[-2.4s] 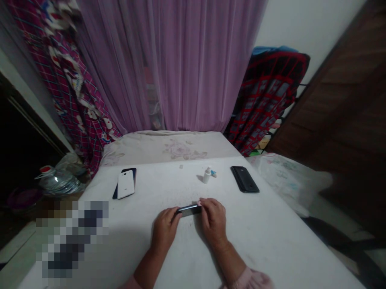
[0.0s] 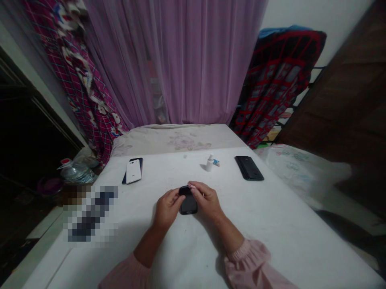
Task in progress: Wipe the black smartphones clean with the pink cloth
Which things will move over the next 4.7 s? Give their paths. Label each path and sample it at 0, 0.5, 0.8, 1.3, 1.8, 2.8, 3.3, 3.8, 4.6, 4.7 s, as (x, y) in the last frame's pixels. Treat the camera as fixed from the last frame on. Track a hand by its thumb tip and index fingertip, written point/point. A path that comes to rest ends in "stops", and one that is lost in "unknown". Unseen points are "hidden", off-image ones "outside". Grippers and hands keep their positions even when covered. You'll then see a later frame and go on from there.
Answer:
black smartphone: (188, 201) (183, 193) (187, 199) (185, 199) (185, 199) (196, 202) (197, 199) (197, 199) (196, 197) (197, 196)
pink cloth: (191, 186) (194, 193) (192, 195) (199, 197) (213, 193) (211, 193) (204, 188) (194, 188) (207, 188) (210, 191)
left hand: (182, 196)/(185, 190) (178, 193)/(177, 188) (182, 200)/(183, 194) (179, 200)/(179, 198) (181, 204)/(178, 194) (186, 212)/(183, 198) (187, 210)/(184, 197) (188, 210)/(185, 196) (190, 207)/(187, 193) (189, 206)/(187, 193)
right hand: (192, 189)/(187, 184) (194, 193)/(189, 190) (196, 195)/(190, 192) (199, 198)/(196, 199) (215, 185)/(213, 183) (213, 194)/(208, 192) (206, 187)/(201, 188) (196, 191)/(191, 192) (208, 187)/(205, 188) (210, 190)/(208, 190)

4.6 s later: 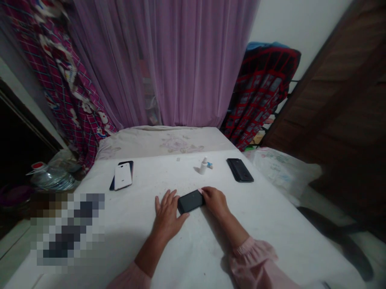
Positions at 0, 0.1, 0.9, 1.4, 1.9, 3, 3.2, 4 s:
black smartphone: (191, 201) (191, 200) (190, 203) (187, 204) (192, 202) (191, 203) (190, 203) (179, 203)
pink cloth: (201, 191) (204, 195) (194, 193) (184, 196) (202, 193) (199, 201) (195, 197) (181, 195)
right hand: (202, 190)/(199, 191) (205, 193)/(201, 193) (195, 192)/(193, 193) (185, 195)/(184, 196) (204, 193)/(200, 191) (202, 203)/(195, 199) (198, 197)/(194, 195) (184, 205)/(179, 194)

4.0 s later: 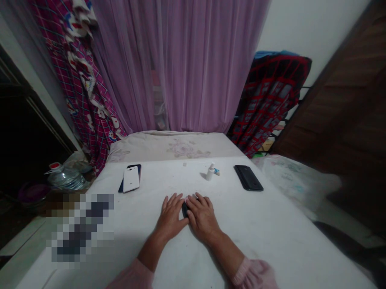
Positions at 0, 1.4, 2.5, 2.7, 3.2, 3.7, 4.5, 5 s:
black smartphone: (186, 209) (194, 204) (196, 206) (196, 205) (194, 206) (196, 206) (193, 200) (185, 203)
pink cloth: (188, 201) (191, 212) (209, 196) (211, 193) (196, 198) (207, 197) (206, 193) (207, 196)
left hand: (187, 217)/(186, 201) (184, 215)/(185, 199) (185, 216)/(185, 199) (187, 216)/(185, 199) (187, 215)/(185, 200) (187, 215)/(185, 200) (179, 204)/(183, 195) (180, 205)/(183, 200)
right hand: (190, 211)/(185, 200) (193, 224)/(186, 212) (213, 200)/(207, 193) (216, 197)/(210, 191) (197, 199)/(194, 198) (206, 196)/(204, 197) (208, 196)/(203, 191) (190, 203)/(186, 197)

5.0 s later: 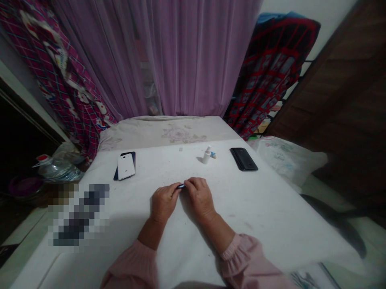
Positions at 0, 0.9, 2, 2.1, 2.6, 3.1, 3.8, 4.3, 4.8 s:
black smartphone: (182, 186) (194, 188) (194, 188) (194, 189) (186, 191) (193, 186) (191, 189) (193, 188) (194, 187)
pink cloth: (204, 179) (207, 183) (205, 182) (204, 179) (181, 184) (189, 193) (191, 183) (219, 184) (212, 179)
left hand: (177, 189)/(180, 184) (181, 199)/(186, 188) (185, 197)/(183, 184) (185, 197)/(183, 185) (184, 197)/(182, 185) (185, 197)/(182, 185) (184, 197)/(182, 185) (183, 199)/(181, 182) (185, 194)/(183, 187)
right hand: (187, 186)/(183, 181) (210, 184)/(205, 181) (207, 184)/(201, 182) (206, 180)/(200, 180) (185, 184)/(180, 185) (192, 196)/(187, 197) (192, 183)/(186, 183) (221, 184)/(217, 183) (212, 175)/(209, 172)

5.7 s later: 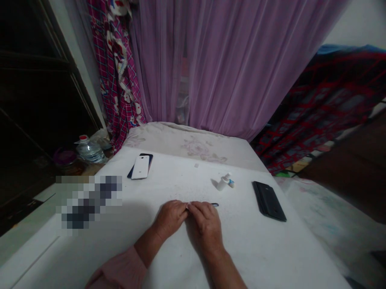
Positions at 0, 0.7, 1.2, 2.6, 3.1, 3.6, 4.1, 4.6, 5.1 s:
black smartphone: (197, 206) (197, 209) (197, 211) (198, 209) (188, 208) (199, 210) (188, 206) (198, 210) (198, 209)
pink cloth: (188, 206) (202, 212) (213, 216) (214, 205) (190, 203) (208, 214) (191, 205) (203, 206) (206, 207)
left hand: (188, 210)/(189, 211) (185, 207)/(189, 197) (192, 220)/(191, 200) (186, 219)/(185, 200) stops

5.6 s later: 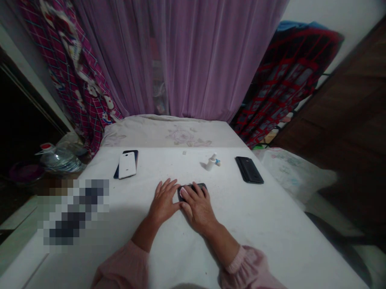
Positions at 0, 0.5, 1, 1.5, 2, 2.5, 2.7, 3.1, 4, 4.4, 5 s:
black smartphone: (192, 189) (192, 192) (192, 192) (193, 189) (194, 185) (193, 186) (193, 186) (194, 186) (192, 189) (184, 184) (185, 183)
pink cloth: (183, 192) (201, 188) (203, 188) (205, 185) (191, 188) (207, 181) (202, 182) (188, 187) (200, 187) (205, 187) (205, 185)
left hand: (180, 200)/(181, 187) (184, 202)/(181, 186) (183, 201)/(181, 186) (179, 195)/(183, 185) (180, 193)/(185, 187) (181, 193)/(185, 187) (181, 193)/(186, 187) (181, 193)/(186, 186) (178, 190)/(181, 185) (172, 186)/(173, 181) (185, 180)/(182, 176)
right hand: (183, 203)/(180, 191) (201, 194)/(201, 183) (205, 195)/(202, 186) (209, 193)/(205, 181) (193, 195)/(188, 184) (212, 188)/(205, 179) (205, 190)/(198, 179) (192, 193)/(187, 184) (208, 193)/(201, 188) (211, 190)/(206, 183) (210, 188)/(206, 182)

